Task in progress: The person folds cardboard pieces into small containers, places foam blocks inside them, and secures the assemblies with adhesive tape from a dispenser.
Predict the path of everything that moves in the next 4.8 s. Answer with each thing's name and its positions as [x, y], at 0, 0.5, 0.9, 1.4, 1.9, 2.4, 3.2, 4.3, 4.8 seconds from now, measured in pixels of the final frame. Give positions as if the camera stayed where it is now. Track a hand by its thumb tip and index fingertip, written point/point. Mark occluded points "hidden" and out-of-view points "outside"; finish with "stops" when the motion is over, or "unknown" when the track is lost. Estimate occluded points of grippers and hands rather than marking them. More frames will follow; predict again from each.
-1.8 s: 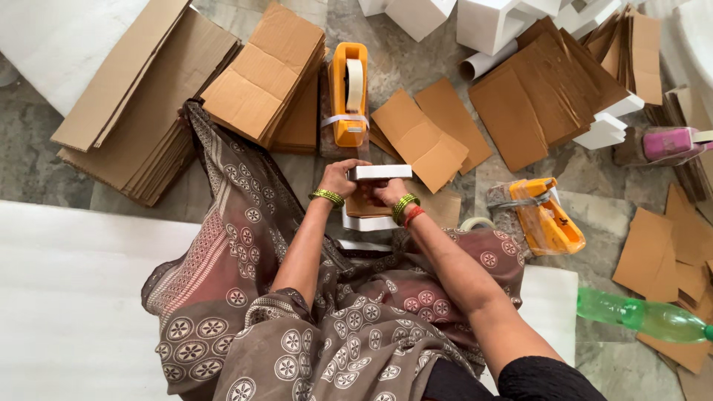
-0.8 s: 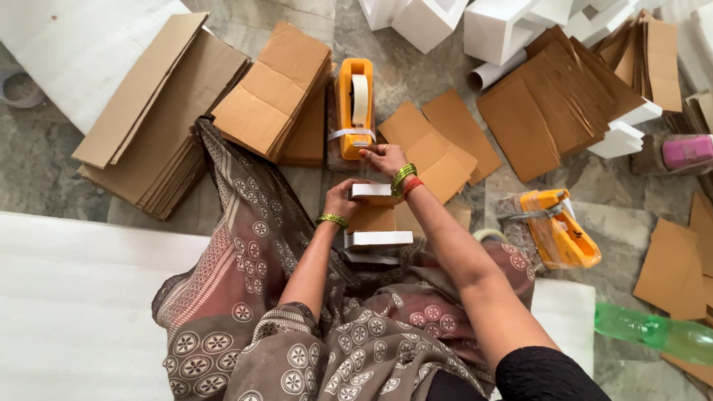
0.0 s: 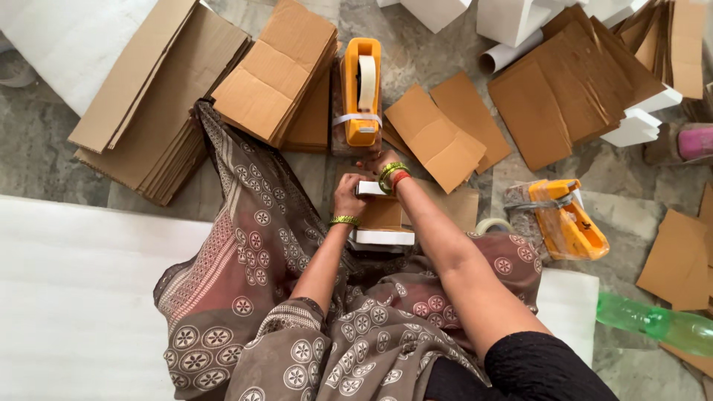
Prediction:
white foam block with taped cardboard: [382, 214] [382, 216] [386, 220] [393, 197] [386, 186] [384, 181] [397, 184] [389, 197] [386, 210]
left hand: [369, 193]/[366, 179] [363, 194]/[360, 172] [361, 201]/[367, 183] [371, 197]/[358, 181] [366, 176]/[363, 159] [367, 169]/[365, 151] [382, 171]/[378, 153] [373, 185]/[374, 167] [373, 196]/[374, 182]
right hand: [364, 165]/[367, 164] [363, 174]/[366, 174] [367, 180]/[376, 173] [401, 189]/[410, 162] [398, 121]/[399, 117] [382, 125]/[385, 132] [394, 187]/[397, 179] [374, 131]/[379, 139] [381, 152]/[383, 152]

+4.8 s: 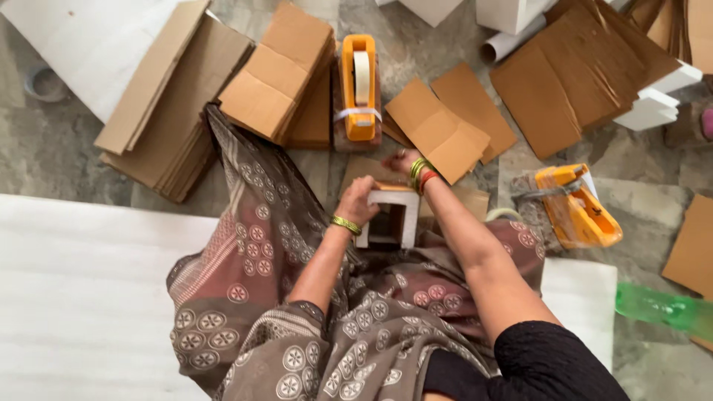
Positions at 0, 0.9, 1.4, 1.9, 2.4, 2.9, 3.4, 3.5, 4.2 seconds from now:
white foam block with taped cardboard: [388, 214] [425, 270] [429, 284] [428, 285] [429, 285] [430, 291] [431, 290] [431, 290] [439, 288]
left hand: [374, 201]/[374, 187] [407, 255]/[407, 231] [413, 265]/[409, 240] [409, 265]/[409, 238] [413, 266]/[411, 238] [409, 263]/[410, 237] [416, 272]/[411, 240] [425, 277]/[413, 240] [432, 275]/[423, 252]
right hand: [384, 158]/[387, 158] [458, 279]/[429, 252] [437, 266]/[420, 251] [433, 267]/[418, 241] [424, 260]/[416, 237] [438, 286]/[433, 266] [435, 274]/[427, 257] [434, 272]/[427, 256] [439, 245]/[430, 237]

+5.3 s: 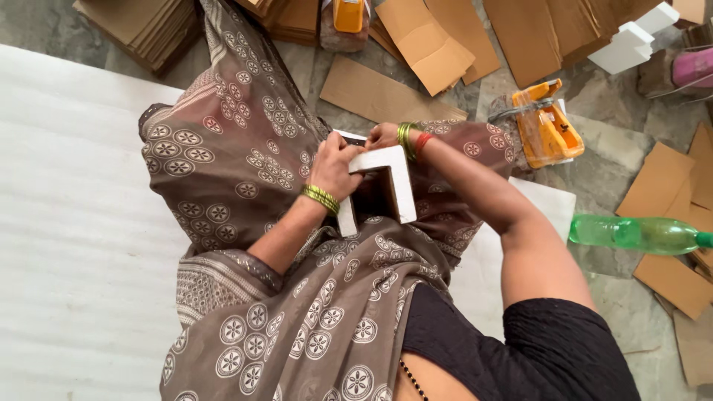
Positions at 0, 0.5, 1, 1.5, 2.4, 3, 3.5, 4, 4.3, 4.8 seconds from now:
white foam block with taped cardboard: [375, 184] [357, 125] [361, 125] [360, 127] [359, 133] [356, 143] [358, 135] [296, 141] hidden hidden
left hand: [359, 171]/[361, 147] [324, 128]/[316, 118] [329, 131]/[318, 106] [326, 131]/[315, 103] [330, 138]/[320, 109] [328, 136]/[325, 131] [322, 140]/[319, 122] [54, 155]/[31, 130] [97, 133]/[93, 119] [88, 57]/[87, 41]
right hand: [369, 149]/[371, 147] [397, 140]/[393, 130] [359, 125]/[360, 118] [358, 125]/[361, 117] [348, 130]/[348, 129] [355, 145]/[352, 139] [360, 134]/[355, 121] [296, 113]/[276, 92] outside [215, 222]/[202, 210]

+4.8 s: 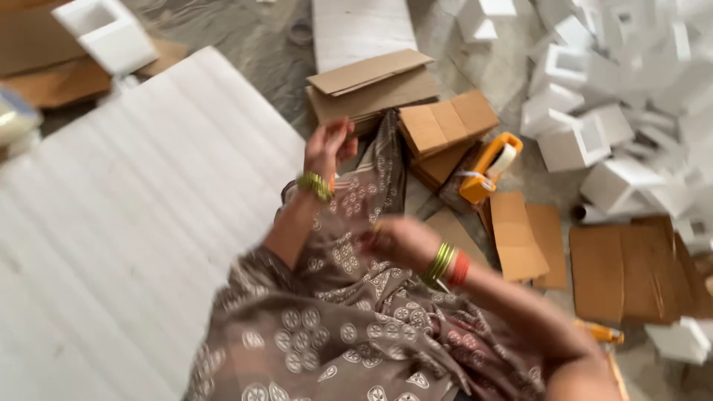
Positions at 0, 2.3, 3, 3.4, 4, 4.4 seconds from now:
white U-shaped foam block: [573, 143] [573, 143] [573, 143] [579, 110] [540, 204] [532, 245]
left hand: [341, 129]/[344, 122] [417, 153]/[424, 155] [402, 220]/[424, 209] [405, 211]/[421, 211] [402, 207]/[412, 207] [405, 210]/[397, 186]
right hand: [357, 251]/[351, 240] [412, 329]/[395, 307] [526, 157]/[540, 145] [535, 147]/[549, 134] [521, 235]/[521, 233] [508, 243]/[550, 239]

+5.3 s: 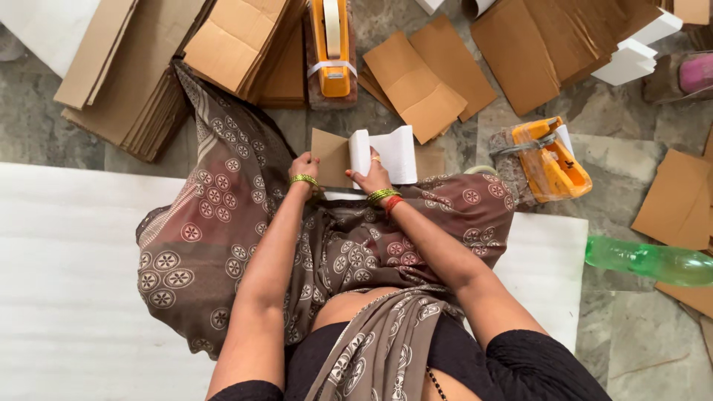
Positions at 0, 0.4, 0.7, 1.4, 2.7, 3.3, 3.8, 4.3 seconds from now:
white U-shaped foam block: [382, 156] [372, 158] [368, 162] [350, 156] [342, 166] [349, 181] [359, 184] [357, 172]
long brown cardboard strip: [373, 163] [410, 163] [413, 165] [397, 163] [342, 201] [350, 215] [356, 215] [355, 209]
creased orange-brown cardboard piece: [413, 86] [413, 86] [413, 86] [413, 86] [413, 86] [413, 86] [404, 104] [415, 109]
left hand: [317, 160]/[318, 157] [331, 159]/[338, 154] [357, 166]/[343, 157] [333, 166]/[319, 146] [331, 139]/[336, 133] [333, 163]/[342, 148] [342, 162]/[355, 147] [339, 149]/[351, 133]
right hand: [349, 172]/[372, 146] [333, 167]/[360, 144] [341, 169]/[340, 152] [414, 164]/[425, 166] [359, 195]/[356, 180] [374, 102]/[385, 98] [390, 115]/[416, 62] [421, 113]/[435, 109]

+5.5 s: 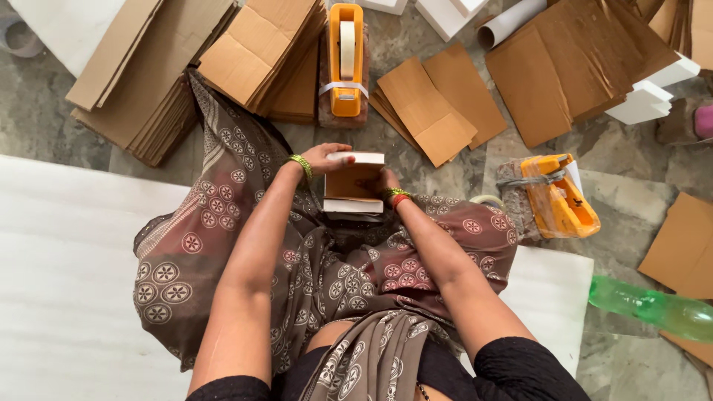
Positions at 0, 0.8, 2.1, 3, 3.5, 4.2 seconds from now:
left hand: [352, 163]/[348, 146] [335, 159]/[346, 151] [342, 156]/[359, 141] [336, 147]/[355, 135] [335, 158]/[353, 142] [344, 166]/[363, 153]
right hand: [355, 183]/[365, 174] [359, 179]/[368, 178] [361, 90]/[365, 99] [369, 154]/[379, 150] [360, 111]/[361, 117] [364, 149]/[371, 143]

